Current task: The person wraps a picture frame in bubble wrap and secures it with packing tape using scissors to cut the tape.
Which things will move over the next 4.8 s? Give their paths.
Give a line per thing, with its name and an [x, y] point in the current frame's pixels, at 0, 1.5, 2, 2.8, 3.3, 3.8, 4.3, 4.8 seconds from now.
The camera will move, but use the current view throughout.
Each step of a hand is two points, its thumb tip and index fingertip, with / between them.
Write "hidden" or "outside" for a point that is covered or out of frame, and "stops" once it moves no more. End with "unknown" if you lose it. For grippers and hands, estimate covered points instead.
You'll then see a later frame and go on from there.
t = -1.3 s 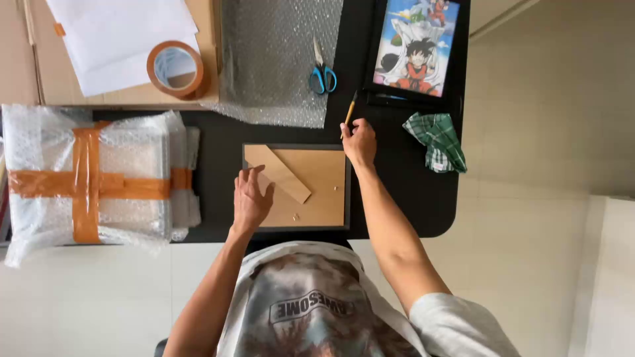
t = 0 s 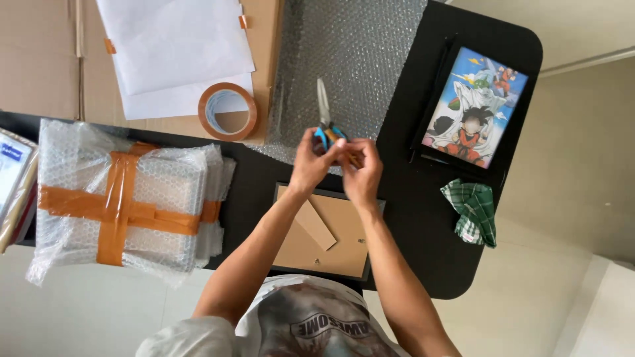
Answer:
blue-handled scissors: [326, 124] [173, 99] stops
thin yellow pencil-like tool: [340, 147] [202, 128] stops
bubble wrap sheet: [342, 69] [338, 92] [360, 106] [348, 129] [342, 144] [342, 146] [336, 151] [329, 159]
dark picture frame with brown backing and stand: [325, 234] [325, 234] [325, 234] [325, 234] [320, 238] [315, 244] [314, 247] [325, 253]
left hand: [344, 141]/[329, 129] [275, 151]/[262, 153] [299, 166]/[292, 163] [294, 174]/[281, 175] [289, 173]/[282, 174] [289, 176]/[281, 177] [284, 185]/[277, 185] [277, 182]/[276, 184]
right hand: [339, 149]/[346, 147] [350, 167]/[357, 165] [390, 178]/[393, 177] [390, 224]/[396, 225] [365, 251]/[375, 251] [354, 259]/[372, 250] [346, 262]/[364, 241] [375, 260]/[375, 248]

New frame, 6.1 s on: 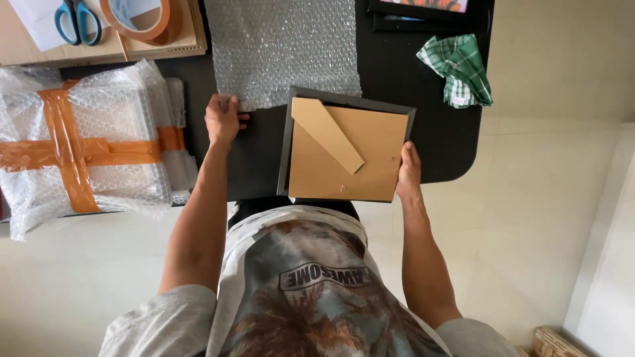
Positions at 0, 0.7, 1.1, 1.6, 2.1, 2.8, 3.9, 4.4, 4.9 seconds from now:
bubble wrap sheet: [283, 48] [277, 29] [282, 32] [286, 48] [291, 46] stops
dark picture frame with brown backing and stand: [345, 147] [302, 111] [300, 93] [300, 99] [301, 99] [299, 100] [296, 98] [296, 98] [303, 98]
left hand: [233, 97]/[232, 100] [258, 176]/[250, 176] [276, 182]/[268, 190] [272, 185]/[264, 189] [269, 184]/[262, 187] [265, 116]/[249, 103] [258, 105]/[253, 92] [257, 102]/[252, 87] [260, 100]/[257, 87]
right hand: [403, 141]/[400, 135] [361, 91]/[365, 89] [357, 125]/[360, 121] [338, 149]/[342, 148] [347, 167]/[337, 168] [340, 106]/[352, 91] [333, 110]/[348, 92] [330, 112]/[343, 95] [332, 114]/[347, 98]

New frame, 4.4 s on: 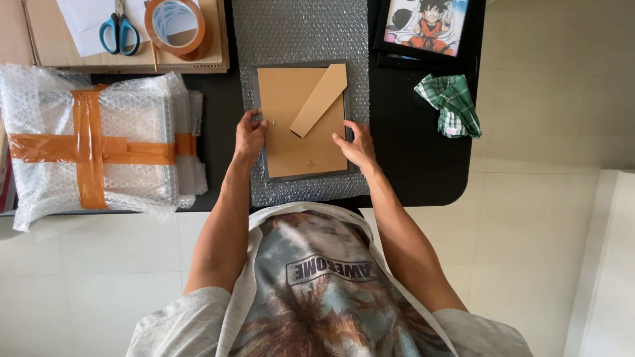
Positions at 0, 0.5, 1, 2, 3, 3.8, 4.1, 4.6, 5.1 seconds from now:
left hand: [266, 122]/[263, 109] [269, 121]/[267, 109] [272, 118]/[268, 106] [274, 125]/[262, 108] [277, 160]/[270, 139] [271, 159]/[262, 137] [268, 156]/[260, 132] [271, 157]/[262, 127] [270, 156]/[263, 127]
right hand: [332, 136]/[345, 122] [334, 137]/[349, 124] [334, 142]/[350, 121] [341, 142]/[350, 123] [345, 153]/[350, 133] [347, 151]/[354, 131] [351, 154]/[355, 131] [353, 152]/[356, 125] [356, 149]/[362, 117]

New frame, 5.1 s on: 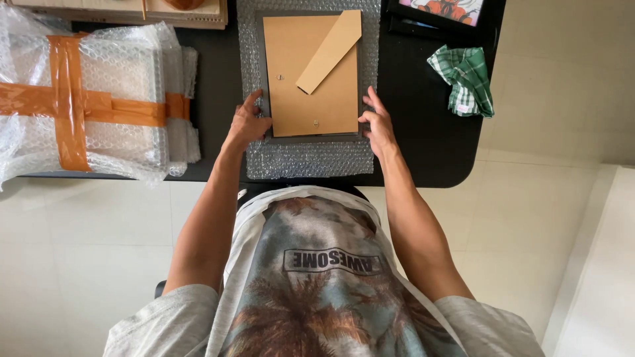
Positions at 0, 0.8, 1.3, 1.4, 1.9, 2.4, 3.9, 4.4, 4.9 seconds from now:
bubble wrap sheet: [310, 52] [310, 52] [310, 52] [310, 52] [310, 52] [306, 88] [303, 95] stops
dark picture frame with brown backing and stand: [312, 76] [311, 79] [311, 79] [311, 80] [311, 87] [311, 87] [301, 125] stops
left hand: [268, 124]/[261, 92] [261, 124]/[259, 89] [256, 125]/[259, 89] [257, 127]/[259, 90] [281, 166]/[280, 151] [275, 191]/[277, 190] [277, 192]/[288, 170] [271, 178]/[290, 169] [272, 178]/[289, 169]
right hand: [360, 121]/[369, 87] [357, 121]/[371, 88] [358, 122]/[375, 87] [358, 123]/[377, 87] [350, 155]/[350, 131] [344, 189]/[336, 182] [328, 182]/[327, 173] [328, 189]/[316, 171] [331, 189]/[314, 171]

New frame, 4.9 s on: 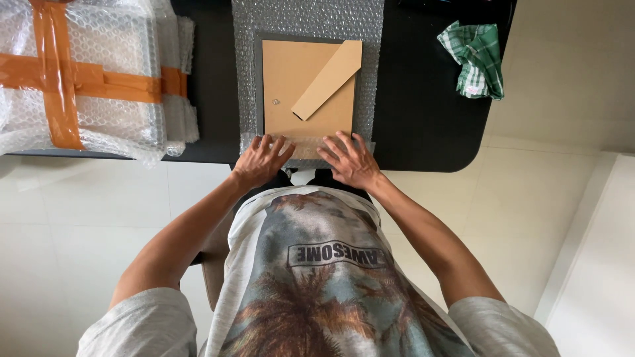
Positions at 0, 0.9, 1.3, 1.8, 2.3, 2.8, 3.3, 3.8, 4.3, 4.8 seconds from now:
bubble wrap sheet: [308, 64] [308, 65] [309, 78] [309, 90] [308, 97] [312, 95] [305, 72] [315, 24] [312, 12] [323, 29]
dark picture frame with brown backing and stand: [309, 98] [309, 95] [310, 100] [310, 102] [308, 118] [314, 129] [313, 135] [325, 54] [316, 61] [324, 69]
left hand: [275, 155]/[292, 146] [272, 174]/[292, 140] [270, 166]/[294, 139] [283, 170]/[295, 135] [271, 167]/[291, 157] [271, 192]/[291, 164] [266, 174]/[288, 138] [265, 50]/[280, 28] [275, 23]/[279, 28] [299, 35]/[282, 35]
right hand: [334, 168]/[318, 148] [331, 174]/[320, 145] [333, 165]/[317, 147] [327, 172]/[321, 149] [339, 172]/[319, 161] [349, 185]/[328, 167] [373, 172]/[347, 143] [392, 53]/[357, 29] [368, 30]/[352, 7] [365, 53]/[358, 42]

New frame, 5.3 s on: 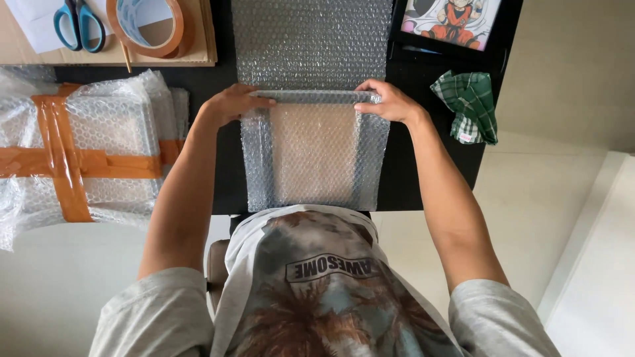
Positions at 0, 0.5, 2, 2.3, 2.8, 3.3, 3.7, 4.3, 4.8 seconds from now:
bubble wrap sheet: [313, 99] [312, 100] [314, 104] [315, 105] [314, 105] [313, 112] [312, 123] [309, 141] [308, 142]
left hand: [275, 103]/[261, 96] [266, 117]/[259, 125] [309, 72]/[311, 65] [307, 75]/[311, 63] [304, 80]/[310, 63] [293, 91]/[287, 89] [290, 100]/[283, 96] [271, 205]/[263, 204] [259, 198]/[248, 200]
right hand: [355, 111]/[356, 93] [359, 114]/[366, 102] [359, 113]/[366, 105] [360, 114]/[363, 113] [358, 114]/[368, 119] [340, 106]/[344, 88] [339, 115]/[341, 92] [373, 201]/[393, 191] [355, 197]/[362, 198]

